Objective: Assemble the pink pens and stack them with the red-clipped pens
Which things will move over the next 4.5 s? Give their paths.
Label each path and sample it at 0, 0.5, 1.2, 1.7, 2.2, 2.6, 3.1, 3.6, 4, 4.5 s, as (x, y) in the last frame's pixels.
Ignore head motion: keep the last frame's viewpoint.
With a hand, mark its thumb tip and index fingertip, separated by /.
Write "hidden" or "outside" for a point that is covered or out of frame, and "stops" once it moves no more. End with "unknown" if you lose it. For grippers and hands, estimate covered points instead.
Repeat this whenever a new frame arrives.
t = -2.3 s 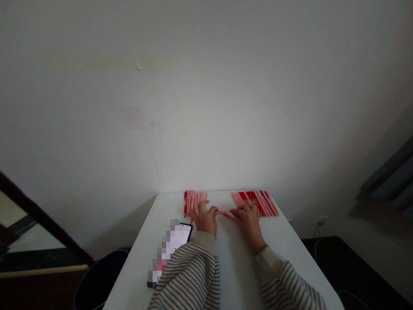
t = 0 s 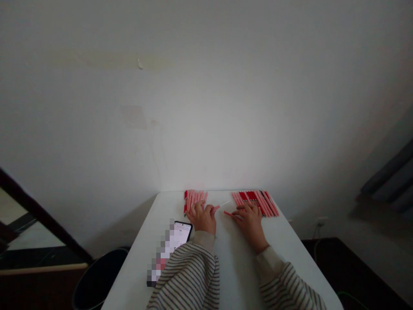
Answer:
pink pen barrel: (231, 215) (239, 207) (235, 209) (231, 211) (230, 212) (230, 212) (230, 213) (230, 211) stops
right hand: (233, 215)/(233, 214) (243, 207)/(242, 205) (240, 208)/(238, 207) (235, 211)/(234, 211) (234, 211)/(233, 211) (233, 212)/(235, 205) (234, 211)/(233, 213) (234, 211)/(234, 210) (235, 210)/(235, 207) (236, 210)/(236, 206)

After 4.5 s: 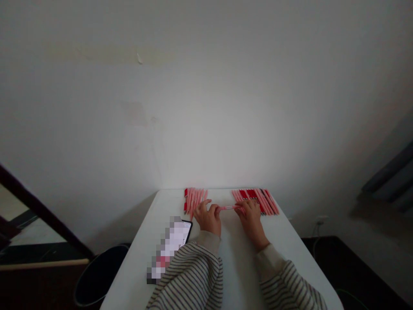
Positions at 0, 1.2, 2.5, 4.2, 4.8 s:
pink pen barrel: (232, 208) (231, 208) (232, 209) (237, 206) (243, 206)
pink pen grip with white refill: (221, 208) (222, 209) (222, 210) (226, 211) (234, 212)
left hand: (218, 207)/(218, 207) (221, 207)/(220, 208) (219, 208)/(219, 208) (225, 210)/(223, 210) (219, 215)/(221, 211)
right hand: (236, 208)/(237, 204) (236, 209)/(235, 207) (238, 207)/(237, 208) (241, 205)/(243, 201) (257, 195)/(251, 195)

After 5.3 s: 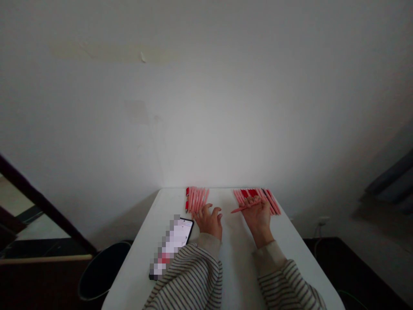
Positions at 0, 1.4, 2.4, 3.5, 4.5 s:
pink pen barrel: (247, 206) (247, 204) (231, 215) (240, 205) (260, 199)
pink pen grip with white refill: (236, 211) (235, 212) (223, 213) (231, 198) hidden
left hand: (218, 215)/(220, 210) (221, 217)/(219, 210) (220, 211)/(221, 211) (227, 195)/(227, 192) (256, 194)/(256, 190)
right hand: (261, 198)/(256, 204) (253, 196)/(250, 192) (232, 217)/(228, 213) (248, 212)/(247, 209) (267, 204)/(266, 202)

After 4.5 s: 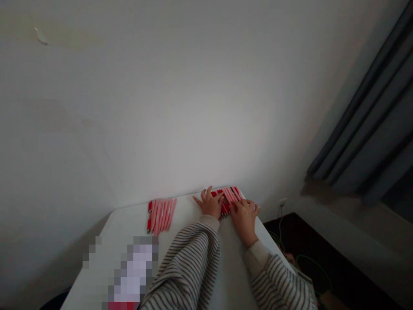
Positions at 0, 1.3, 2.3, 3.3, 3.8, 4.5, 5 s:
pink pen barrel: (173, 209) (173, 209) (183, 221) (197, 223) stops
pink pen grip with white refill: (169, 225) (169, 225) (175, 227) (187, 227) stops
left hand: (223, 197)/(223, 193) (165, 233)/(164, 227) (170, 232)/(170, 226) (182, 231)/(185, 232) (186, 229)/(186, 228) stops
right hand: (233, 206)/(233, 203) (180, 216)/(168, 210) (187, 217)/(183, 217) (203, 220)/(201, 220) (204, 219)/(203, 216) stops

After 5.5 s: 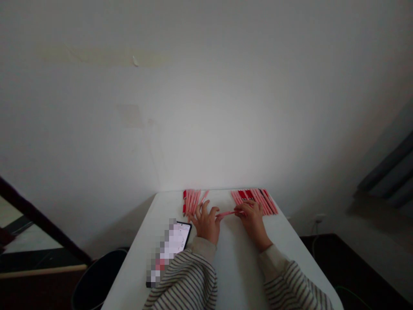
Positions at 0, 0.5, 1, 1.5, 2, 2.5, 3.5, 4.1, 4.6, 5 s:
pink pen barrel: (230, 213) (230, 212) (231, 212) (236, 210) (245, 206) (240, 208) (233, 214) (231, 215) (232, 215) (235, 213)
pink pen grip with white refill: (220, 215) (220, 215) (221, 215) (222, 213) (216, 207) (210, 209) (216, 206) stops
left hand: (221, 216)/(219, 212) (221, 218)/(220, 213) (221, 218)/(220, 212) (217, 213)/(217, 216) (209, 211)/(208, 212) (208, 215)/(204, 214) (223, 219)/(222, 215) (226, 216)/(225, 215) stops
right hand: (237, 210)/(236, 210) (238, 210)/(236, 210) (239, 210)/(237, 209) (241, 208)/(239, 207) (248, 207)/(245, 201) (241, 208)/(239, 205) (235, 213)/(232, 211) (233, 215)/(231, 212) (237, 214)/(234, 206) (239, 211)/(239, 205)

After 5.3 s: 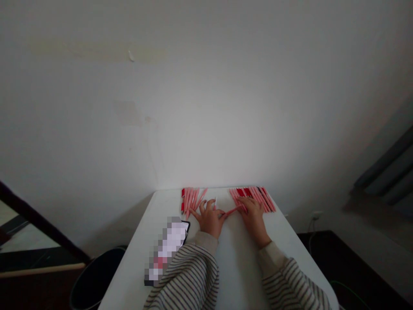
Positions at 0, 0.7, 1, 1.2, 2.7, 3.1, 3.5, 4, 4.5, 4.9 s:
pink pen barrel: (234, 210) (234, 209) (231, 211) (231, 211) (234, 210) (235, 208) (236, 214) (230, 218) (230, 215) (232, 215)
left hand: (227, 216)/(225, 214) (227, 216)/(226, 214) (223, 212)/(225, 214) (222, 213)/(223, 214) (225, 217)/(225, 214) (226, 215)/(223, 213) (224, 214)/(222, 213) (217, 212)/(216, 209) (214, 215)/(210, 212) (214, 212)/(211, 213)
right hand: (241, 206)/(238, 199) (243, 206)/(240, 201) (241, 208)/(237, 205) (242, 209)/(238, 205) (245, 206)/(240, 202) (246, 206)/(241, 202) (246, 208)/(240, 205) (233, 209)/(228, 208) (232, 207)/(227, 205) (235, 207)/(230, 201)

